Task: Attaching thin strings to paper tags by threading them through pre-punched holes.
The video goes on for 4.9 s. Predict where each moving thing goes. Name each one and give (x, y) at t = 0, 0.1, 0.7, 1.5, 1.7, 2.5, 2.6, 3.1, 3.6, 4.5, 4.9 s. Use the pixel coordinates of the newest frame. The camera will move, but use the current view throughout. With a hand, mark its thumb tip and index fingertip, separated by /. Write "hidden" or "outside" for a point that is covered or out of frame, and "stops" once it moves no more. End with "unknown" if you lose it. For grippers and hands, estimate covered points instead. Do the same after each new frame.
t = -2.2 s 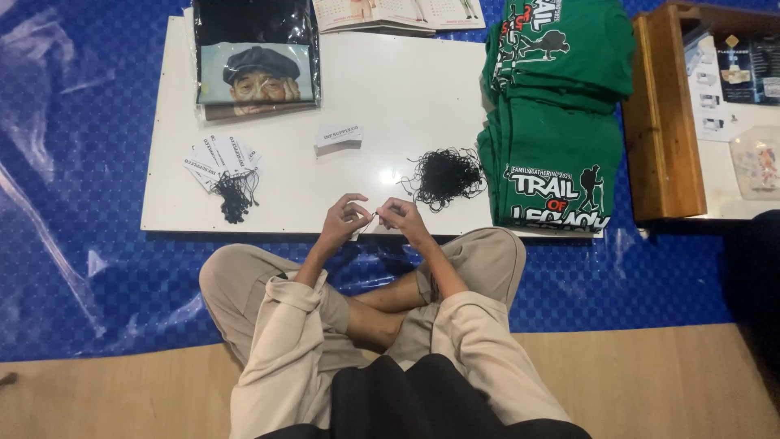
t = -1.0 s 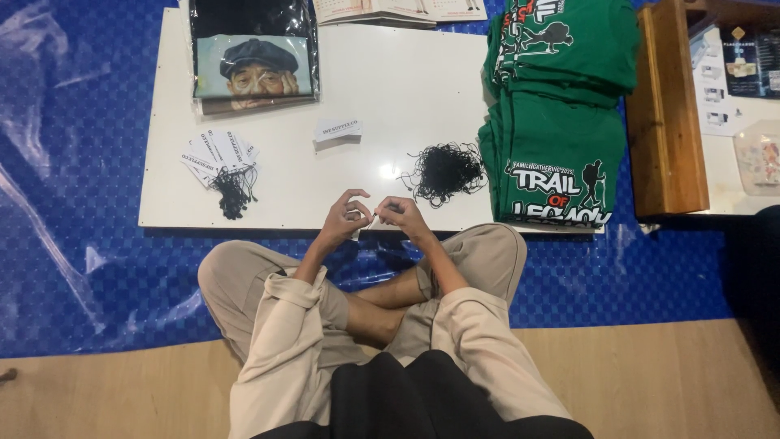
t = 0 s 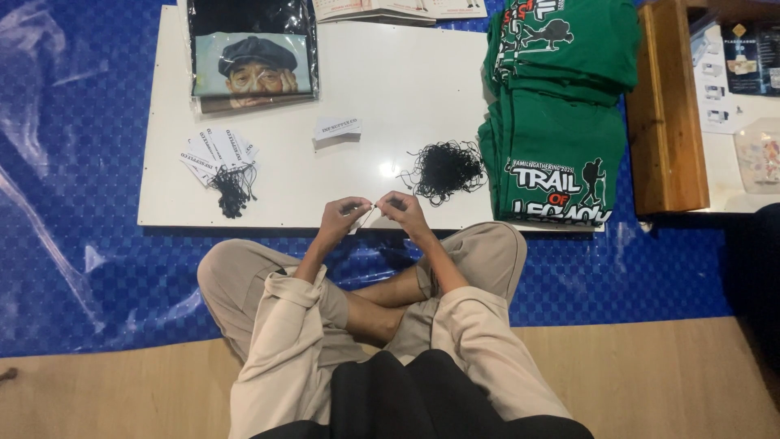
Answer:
white paper tag: (367, 218) (367, 217) (367, 217) (366, 218) (366, 218) (287, 139) (236, 148) (225, 146) (223, 145) hidden hidden
thin black string: (373, 206) (373, 205) (373, 205) (372, 206) (372, 206) (257, 123) (220, 123) (233, 180) (235, 179) hidden hidden
thin black string: hidden hidden hidden hidden hidden hidden hidden (410, 177) (405, 185) (393, 199) (389, 197)
left hand: (371, 204)/(369, 200) (371, 203)/(369, 200) (371, 204)/(370, 202) (371, 206)/(370, 204) (372, 207)/(369, 204) (241, 117)/(241, 115) (210, 100)/(209, 101) (244, 187)/(224, 183) (239, 193)/(203, 176) (372, 225)/(373, 215) (368, 230)/(369, 208)
right hand: (376, 205)/(378, 206) (376, 204)/(378, 206) (375, 202)/(378, 206) (373, 202)/(375, 205) (371, 205)/(372, 205) (405, 197)/(406, 186) (406, 198)/(406, 188) (404, 201)/(408, 192) (409, 201)/(407, 200) (372, 220)/(370, 217) (365, 214)/(365, 213)

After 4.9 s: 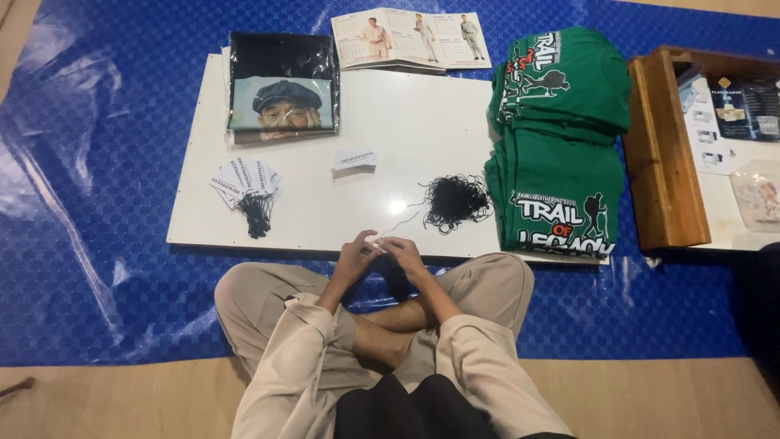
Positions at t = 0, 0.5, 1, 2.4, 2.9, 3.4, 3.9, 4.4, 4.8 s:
white paper tag: (355, 159) (355, 159) (355, 159) (355, 159) (355, 159) (355, 164) (354, 161) (350, 165) (338, 159)
thin black string: (399, 223) (392, 227) (400, 219) (412, 200) stops
left hand: (378, 254)/(379, 232) (364, 244)/(363, 241) (339, 228)/(336, 222) (355, 171)/(358, 160) (358, 163)/(339, 140) (332, 166)/(328, 164) (333, 169)/(330, 166) (327, 166)/(320, 164) (321, 159)/(316, 161)
right hand: (376, 238)/(375, 238) (422, 216)/(420, 211) (424, 217)/(422, 214) (414, 216)/(412, 216) (413, 216)/(411, 216) stops

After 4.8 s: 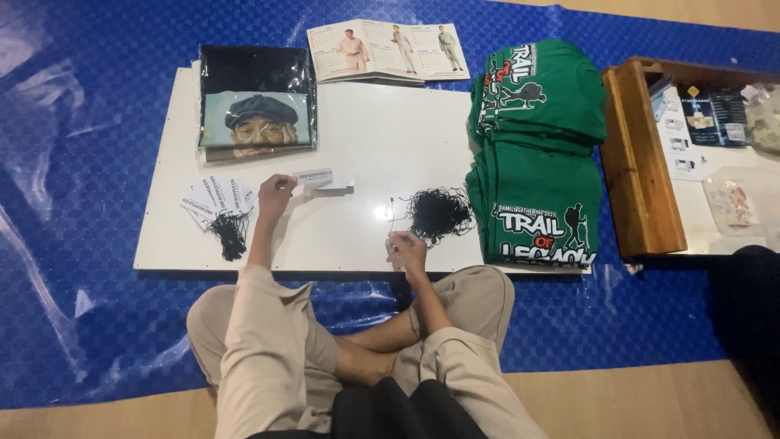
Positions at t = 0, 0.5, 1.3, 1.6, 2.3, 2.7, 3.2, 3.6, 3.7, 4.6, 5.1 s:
white paper tag: (313, 179) (314, 242) (349, 272) (352, 277) (351, 275) (352, 262) (352, 263) (336, 241) (332, 240) (326, 234) (355, 238)
thin black string: (392, 217) (392, 216) (384, 226) (383, 226) (383, 227) (384, 227) (377, 233) (357, 234) (357, 231) (363, 231) (366, 230)
left hand: (296, 177)/(291, 179) (309, 233)/(308, 229) (357, 255)/(356, 249) (362, 256)/(361, 251) (360, 252)/(362, 248) (358, 254)/(361, 246) (353, 246)/(350, 242) (326, 228)/(324, 228) (323, 228)/(322, 228) (321, 226)/(320, 227) (328, 229)/(324, 233)
right hand: (387, 235)/(390, 235) (386, 235)/(385, 230) (362, 254)/(367, 256) (363, 253)/(367, 254) (361, 254)/(365, 253) (361, 253)/(362, 251) (361, 250)/(361, 248) (378, 236)/(380, 234) (381, 233)/(382, 233) (396, 229)/(400, 226) (390, 231)/(390, 224)

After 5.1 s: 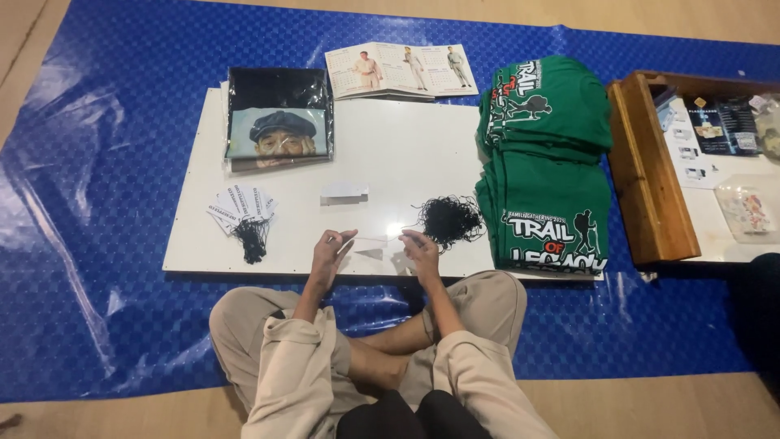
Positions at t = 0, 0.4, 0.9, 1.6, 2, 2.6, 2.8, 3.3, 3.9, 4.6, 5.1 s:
white paper tag: (369, 243) (377, 259) (373, 264) (373, 266) (373, 266) (373, 269) (374, 269) (362, 272) (362, 278) (352, 269) (257, 183)
thin black string: (379, 237) (378, 247) (376, 255) (375, 257) (376, 258) (376, 260) (377, 261) (357, 260) (343, 254) (324, 245) (239, 180)
left hand: (343, 235)/(340, 239) (356, 245)/(357, 244) (375, 252)/(372, 250) (375, 256)/(372, 249) (376, 257)/(371, 249) (378, 261)/(374, 253) (380, 265)/(378, 259) (361, 250)/(361, 248) (367, 269)/(367, 272) (310, 229)/(310, 227) (241, 177)/(239, 177)
right hand: (402, 237)/(402, 231) (394, 245)/(395, 244) (382, 251)/(382, 249) (377, 258)/(378, 256) (377, 258)/(378, 258) (377, 261)/(379, 260) (375, 261)/(377, 260) (361, 282)/(357, 270) (351, 292)/(351, 264) (357, 282)/(361, 304) (351, 315)/(346, 308)

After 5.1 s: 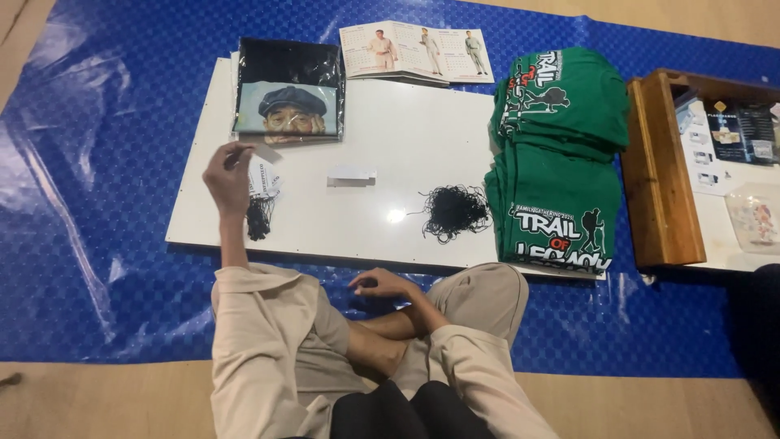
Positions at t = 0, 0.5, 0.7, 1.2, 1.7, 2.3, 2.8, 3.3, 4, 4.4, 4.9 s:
white paper tag: (266, 154) (261, 181) stops
thin black string: (247, 149) (257, 209) (258, 207) hidden hidden hidden hidden hidden hidden hidden hidden
white paper tag: (352, 173) (352, 173) (352, 173) (352, 173) (352, 173) (352, 173) (352, 173) (352, 173) (352, 173) (366, 170) (350, 201)
thin black string: hidden hidden hidden hidden (426, 207) (405, 225) (373, 216) (383, 222) stops
left hand: (250, 146)/(248, 146) (264, 220)/(262, 218) (268, 215)/(263, 217) (315, 225)/(311, 223) (364, 249)/(367, 240) (366, 240)/(365, 233) (341, 215)/(339, 212) (369, 240)/(369, 233) (350, 181)/(358, 171) (351, 180)/(356, 175) (353, 196)/(354, 191)
right hand: (352, 294)/(347, 286) (354, 293)/(349, 284) (355, 293)/(350, 284) (406, 236)/(402, 228) (410, 217)/(412, 222) (374, 243)/(375, 237) (409, 220)/(406, 214) (371, 242)/(369, 232) (381, 230)/(380, 229) stops

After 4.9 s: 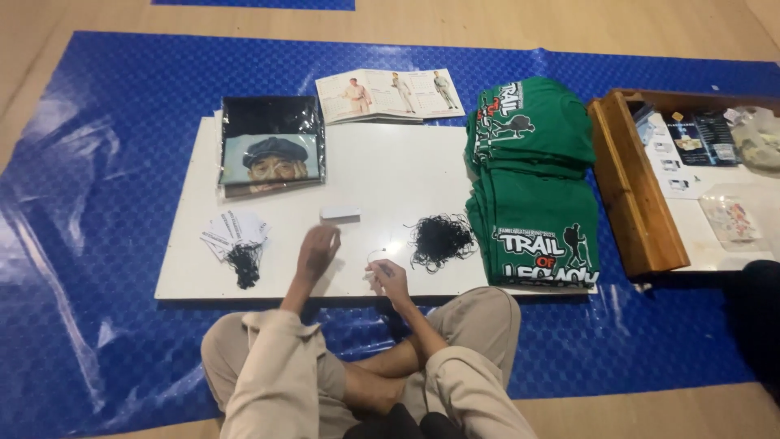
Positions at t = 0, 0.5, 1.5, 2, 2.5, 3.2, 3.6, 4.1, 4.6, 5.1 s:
white paper tag: (333, 241) (356, 273) (354, 275) (354, 274) (353, 276) (341, 264) (330, 261) (318, 261) (346, 272) (362, 275)
thin black string: (372, 255) (371, 255) (375, 257) (376, 259) (376, 261) (361, 254) (357, 251) (355, 250) (367, 267) (365, 267)
left hand: (337, 236)/(337, 231) (367, 265)/(363, 260) (367, 270)/(367, 263) (365, 266)/(367, 262) (363, 270)/(364, 266) (335, 251)/(335, 253) (323, 249)/(323, 251) (313, 247)/(314, 248) (338, 251)/(335, 254) (359, 262)/(357, 259)
right hand: (370, 263)/(368, 263) (371, 263)/(369, 261) (367, 269)/(368, 268) (364, 270)/(365, 269) (363, 273)/(363, 270) (381, 257)/(381, 253) (384, 255)/(384, 251) (390, 252)/(393, 249) (385, 255)/(389, 253) (376, 262)/(374, 256)

